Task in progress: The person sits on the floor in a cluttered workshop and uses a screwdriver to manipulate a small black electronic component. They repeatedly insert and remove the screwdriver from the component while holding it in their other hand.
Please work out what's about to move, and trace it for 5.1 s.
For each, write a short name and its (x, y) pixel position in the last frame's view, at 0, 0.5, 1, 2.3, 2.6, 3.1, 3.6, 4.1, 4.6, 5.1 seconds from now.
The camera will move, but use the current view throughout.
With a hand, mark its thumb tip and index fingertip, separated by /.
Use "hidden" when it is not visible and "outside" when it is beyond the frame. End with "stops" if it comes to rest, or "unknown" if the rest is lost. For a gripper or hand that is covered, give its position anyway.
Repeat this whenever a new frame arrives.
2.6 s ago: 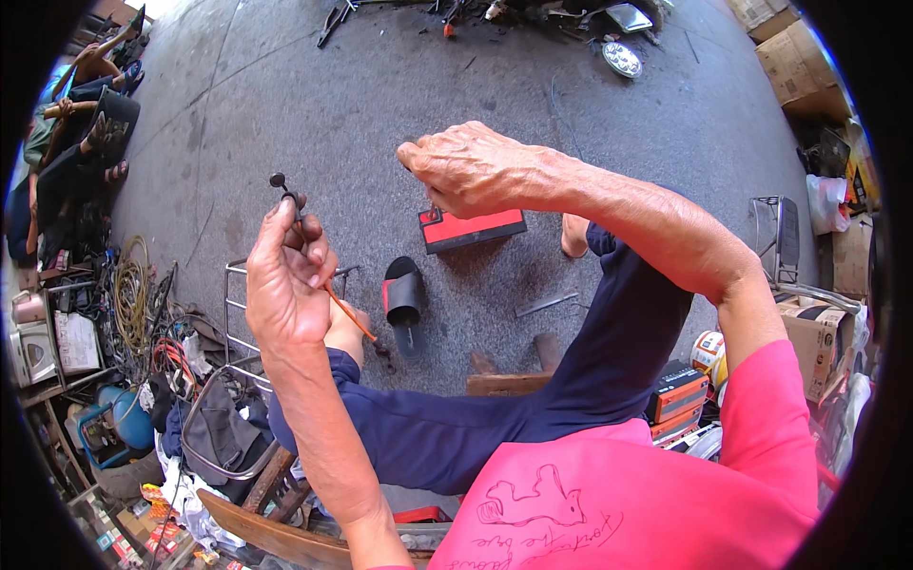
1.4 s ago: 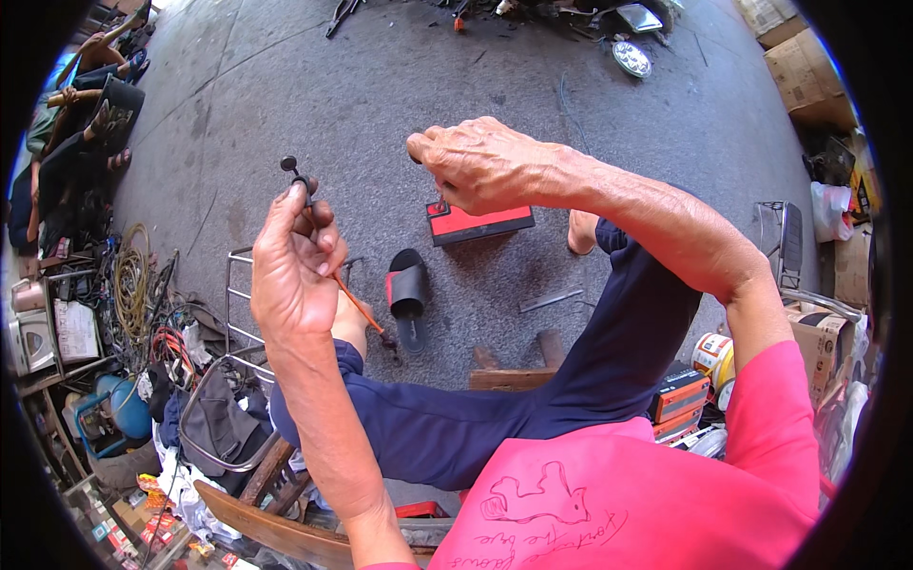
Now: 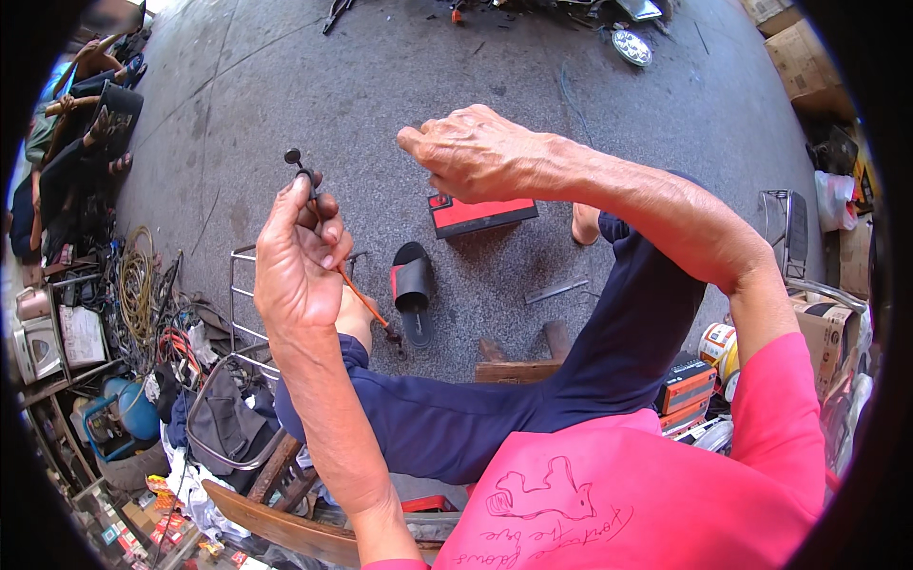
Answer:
orange cable with black connectors: (341, 271) (342, 270) hidden hidden (526, 450) (525, 455) (525, 459) (474, 441) (332, 217) (336, 197)
red and black handled screwdriver: (439, 190) hidden hidden (438, 171) (437, 165) (437, 165) (437, 165) (432, 181) (434, 187) (478, 165)
right hand: (431, 175)/(431, 148) (428, 179)/(428, 151) (432, 172)/(430, 148) (452, 174)/(446, 150) (429, 168)/(450, 142) (417, 195)/(429, 162) (433, 173)/(427, 144) (436, 189)/(412, 165) (432, 177)/(420, 164) (423, 184)/(412, 164)

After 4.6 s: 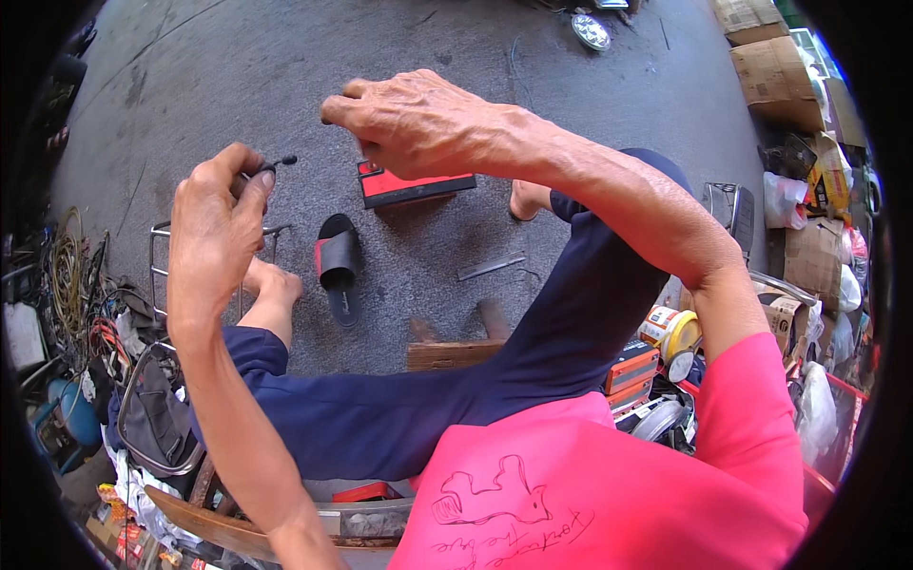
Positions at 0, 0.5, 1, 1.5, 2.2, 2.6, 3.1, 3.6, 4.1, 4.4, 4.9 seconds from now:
orange cable with black connectors: (248, 180) (253, 155) (258, 190) (287, 186) (303, 185) (313, 182) (254, 238) (233, 243) (220, 264) stops
red and black handled screwdriver: (365, 147) (416, 124) (468, 105) (513, 113) (524, 107) (524, 104) (485, 131) (492, 126) (498, 121) (493, 123) hidden
left hand: (265, 178)/(260, 175) (261, 154)/(256, 154) (270, 181)/(260, 176) (290, 189)/(285, 174) (299, 195)/(297, 175) (310, 197)/(307, 182) (341, 195)/(334, 188) (329, 206)/(325, 197) (320, 209)/(318, 189) (319, 208)/(318, 190) unknown
right hand: (363, 136)/(352, 121) (353, 143)/(343, 120) (467, 107)/(477, 86) (514, 115)/(526, 100) (524, 110)/(534, 93) (523, 113)/(540, 99) (506, 144)/(504, 134) (512, 128)/(533, 117) (512, 127)/(516, 111) (484, 113)/(517, 102) (472, 117)/(491, 101)

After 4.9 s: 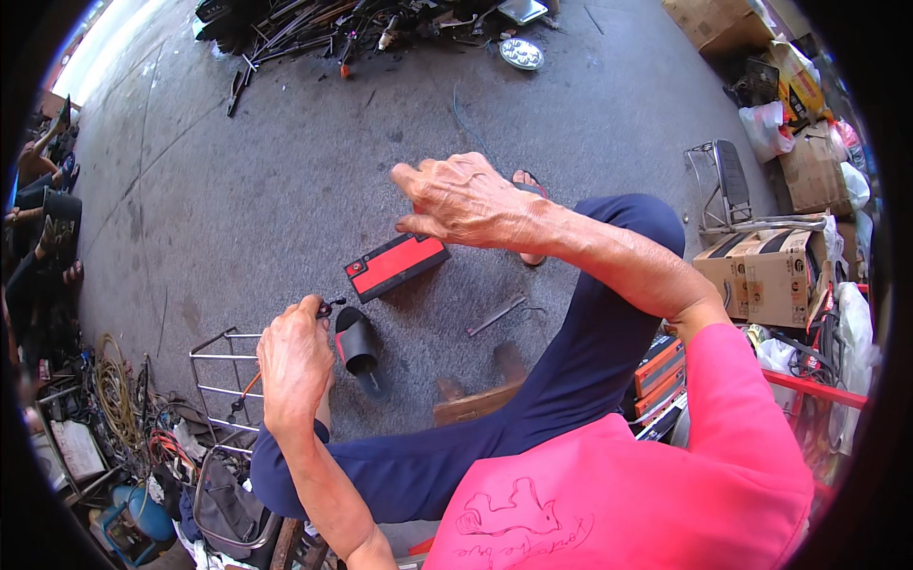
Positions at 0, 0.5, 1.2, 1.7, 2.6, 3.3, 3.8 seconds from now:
right hand: (410, 214)/(422, 194) (418, 214)/(430, 194) (411, 213)/(428, 188) (417, 215)/(429, 191) (428, 202)/(441, 181) (438, 207)/(445, 187) (421, 199)/(438, 174)

